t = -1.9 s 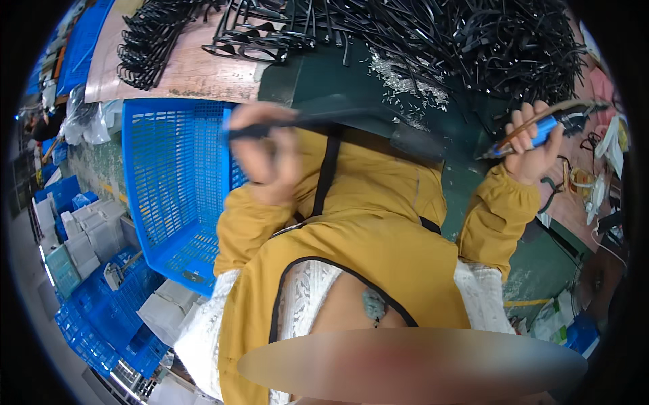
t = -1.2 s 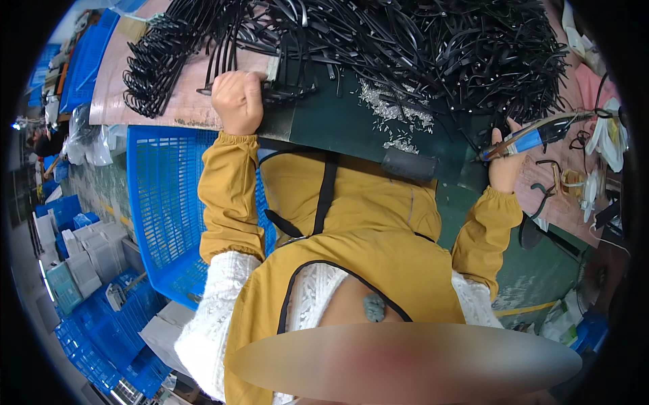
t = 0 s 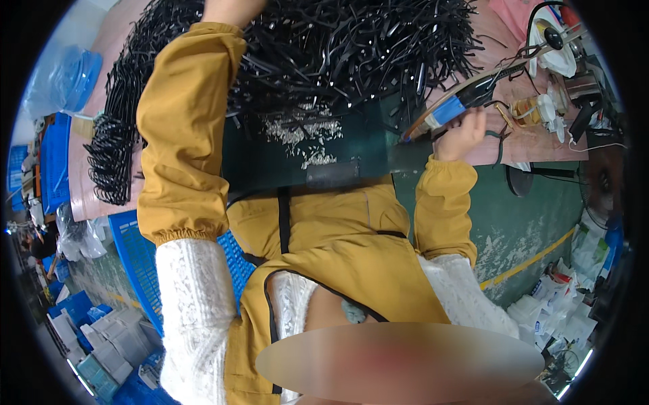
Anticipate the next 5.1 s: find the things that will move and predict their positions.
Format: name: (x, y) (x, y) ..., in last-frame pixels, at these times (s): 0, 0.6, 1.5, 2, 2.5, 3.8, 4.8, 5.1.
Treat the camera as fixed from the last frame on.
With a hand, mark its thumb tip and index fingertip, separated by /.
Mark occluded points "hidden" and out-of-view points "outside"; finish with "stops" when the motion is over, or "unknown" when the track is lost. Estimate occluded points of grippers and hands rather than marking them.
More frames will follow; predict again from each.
blue and black electric screwdriver: (447, 111) (447, 111) (447, 111) (447, 111) (447, 111) (447, 111) (383, 145) (369, 144)
black eyeglass frame front: hidden (322, 159) (308, 213) (267, 187) (275, 190) (313, 197) (331, 216) (329, 218)
black temple arm: (477, 107) (367, 153) (361, 153) (349, 185) (327, 233) (342, 276) (263, 243) (263, 245)
black temple arm: hidden hidden hidden hidden hidden (298, 125) (289, 153) (287, 156)
left hand: outside (313, 165)/(324, 173) (330, 210)/(311, 196) (280, 183)/(272, 167) (255, 165)/(295, 170) (311, 167)/(317, 145) (332, 189)/(344, 188) (331, 190)/(343, 189)
right hand: (469, 107)/(465, 104) (365, 144)/(358, 148) (331, 159)/(330, 157) (327, 164)/(312, 148) (338, 95)/(342, 89) (468, 133)/(470, 113) (398, 144)/(375, 120) (384, 146)/(363, 125)

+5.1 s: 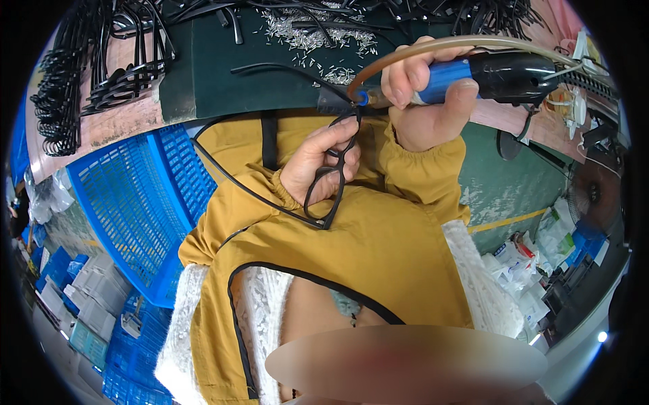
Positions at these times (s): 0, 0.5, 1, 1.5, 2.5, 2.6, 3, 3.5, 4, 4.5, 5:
blue and black electric screwdriver: (448, 80) (473, 45) (454, 54) (436, 47) (500, 54) (501, 59) (498, 53) (499, 48) (505, 55) stops
black eyeglass frame front: (339, 157) (331, 157) (323, 154) (318, 155) (135, 57) hidden hidden hidden hidden hidden hidden
black temple arm: (248, 189) (243, 222) (404, 151) (396, 150) hidden hidden hidden hidden hidden hidden hidden
black temple arm: (289, 69) (282, 51) (360, 240) (362, 243) hidden hidden hidden hidden hidden hidden hidden
small stack of black eyeglasses: (124, 83) (124, 83) (124, 83) (124, 83) (124, 83) (124, 83) (136, 95) (111, 109) (82, 119) stops
left hand: (346, 121)/(361, 121) (332, 110)/(363, 112) (335, 139)/(350, 131) (336, 135)/(343, 130) (113, 48)/(103, 40) (126, 21)/(113, 21) (95, 98)/(105, 98) (84, 103)/(89, 103) (207, 30)/(194, 45) unknown
right hand: (477, 92)/(438, 50) (508, 36)/(471, 10) (489, 36)/(443, 4) (463, 31)/(422, 21) (510, 45)/(492, 36) (511, 47)/(492, 39) (506, 44)/(490, 28) (506, 45)/(489, 24) (506, 35)/(501, 20) (464, 12)/(486, 6) (484, 26)/(490, 23)

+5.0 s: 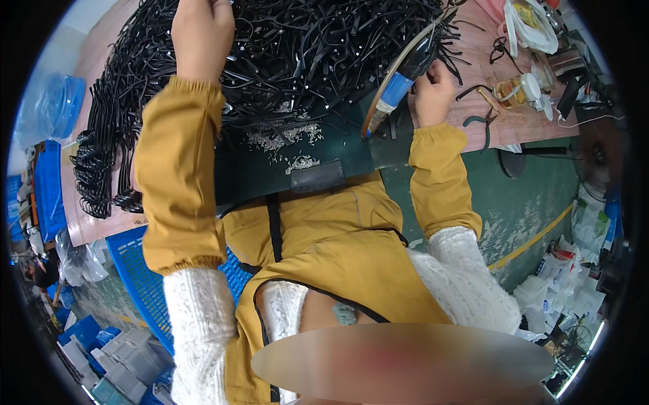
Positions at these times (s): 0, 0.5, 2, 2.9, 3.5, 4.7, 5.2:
blue and black electric screwdriver: (396, 90) (396, 90) (396, 90) (396, 90) (396, 90) (348, 147) (356, 97)
black eyeglass frame front: hidden (252, 187) (249, 195) (307, 218) (292, 209) (317, 220) (284, 197)
black temple arm: (431, 77) (385, 173) (313, 197) (328, 261) (330, 289) (258, 254) (311, 273)
black temple arm: hidden hidden hidden (334, 141) (277, 132) (277, 162) (245, 135)
left hand: outside (239, 162)/(251, 168) (243, 176)/(255, 163) (310, 197)/(333, 192) (291, 178)/(305, 162) (321, 191)/(334, 191) (280, 177)/(301, 162)
right hand: (410, 71)/(414, 64) (402, 169)/(390, 158) (225, 75)/(229, 69) (313, 165)/(313, 158) (430, 110)/(424, 93) (362, 145)/(344, 133) (379, 52)/(357, 57)

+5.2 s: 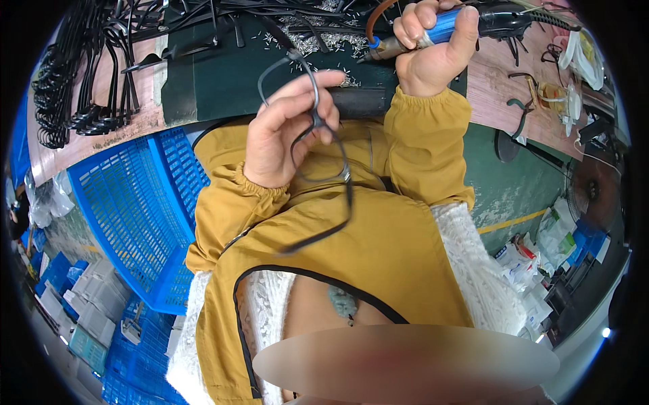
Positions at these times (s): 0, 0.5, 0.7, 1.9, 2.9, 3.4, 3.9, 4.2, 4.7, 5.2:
blue and black electric screwdriver: (444, 26) (439, 53) (425, 53) (477, 45) (484, 53) stops
black eyeglass frame front: (316, 122) (323, 157) (322, 158) (147, 52) (148, 65) (148, 72) stops
black temple arm: (330, 231) (401, 148) (397, 151) hidden hidden hidden hidden hidden hidden hidden
black temple arm: (269, 25) (361, 237) (363, 243) hidden hidden hidden hidden hidden hidden hidden
black eyeglass frame front: hidden hidden hidden hidden hidden (232, 49) (296, 99) (293, 108) (302, 135) (263, 112)
black temple arm: hidden hidden hidden hidden hidden (522, 65) (380, 105) (401, 93) (405, 73) (384, 89)
left hand: (308, 92)/(339, 78) (332, 147)/(346, 130) (336, 141)/(344, 129) (186, 45)/(183, 51) unknown
right hand: outside (475, 34)/(423, 0) (466, 34)/(423, 16) (482, 36)/(466, 20) (464, 34)/(468, 26) (533, 89)/(533, 78) (373, 88)/(370, 88) (386, 86)/(385, 87) (365, 73)/(361, 74) (348, 91)/(332, 69)

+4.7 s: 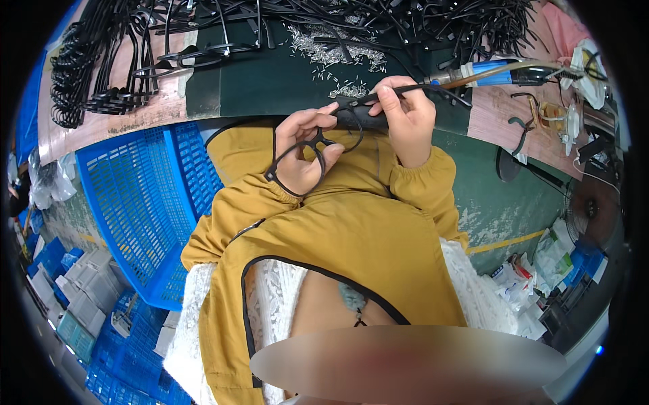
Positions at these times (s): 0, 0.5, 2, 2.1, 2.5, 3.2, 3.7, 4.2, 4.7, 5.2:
blue and black electric screwdriver: (490, 73) (490, 73) (490, 73) (490, 73) (490, 73) (456, 50) (450, 50) (461, 96) (450, 79) (456, 61)
black eyeglass frame front: (318, 139) (285, 114) (341, 158) (342, 158) (345, 158) (329, 138) (359, 169) (351, 166) (350, 167) (330, 149)
black temple arm: (416, 88) (396, 102) (339, 226) (342, 231) (375, 230) (304, 251) (275, 204) (264, 194) (264, 195) (411, 154)
black temple arm: hidden hidden (417, 94) (418, 95) (389, 84) (256, 78) (316, 82) (311, 84) (318, 79) (359, 221)
left hand: (342, 151)/(310, 108) (302, 114)/(286, 87) (349, 133)/(373, 136) (349, 133)/(373, 136) (350, 130)/(376, 135) (324, 106)/(352, 103) (366, 138)/(373, 138) (359, 135)/(367, 134) (358, 134)/(374, 139) (349, 130)/(356, 113)
right hand: (380, 86)/(376, 87) (364, 101)/(352, 80) (384, 95)/(387, 88) (383, 96)/(386, 88) (367, 96)/(368, 87) (496, 33)/(459, 9) (490, 28)/(462, 12) (502, 112)/(449, 72) (493, 88)/(441, 59) (494, 49)/(453, 28)

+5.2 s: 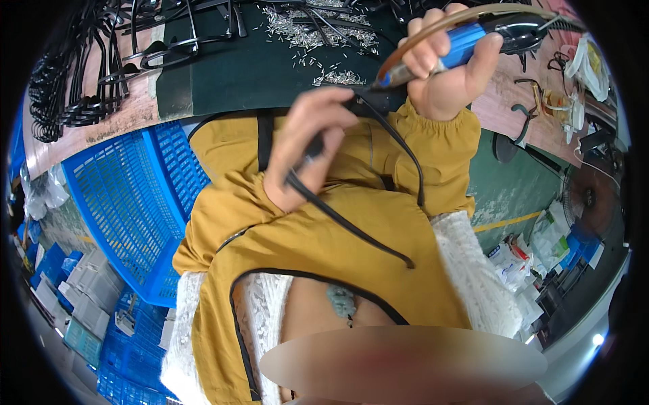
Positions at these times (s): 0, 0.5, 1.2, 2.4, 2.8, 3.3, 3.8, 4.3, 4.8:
blue and black electric screwdriver: (461, 45) (431, 50) (500, 62) stops
black eyeglass frame front: (314, 147) (316, 159) (117, 124) hidden hidden hidden hidden hidden hidden
black temple arm: (350, 227) (355, 246) hidden hidden hidden hidden hidden hidden hidden
black eyeglass frame front: hidden hidden hidden hidden hidden hidden hidden (229, 8) (295, 126)
black temple arm: hidden hidden hidden (516, 80) (512, 77) (514, 83) (511, 79) (508, 123) (413, 78)
left hand: (336, 123)/(344, 104) (337, 140)/(347, 127) (127, 116)/(107, 102) unknown
right hand: (505, 34)/(457, 7) (472, 22)/(423, 14) (526, 62)/(497, 42) (488, 67)/(484, 65) (480, 63)/(479, 63) (492, 68)/(483, 61) (487, 65)/(479, 60) (511, 116)/(500, 97) (375, 77)/(373, 73)

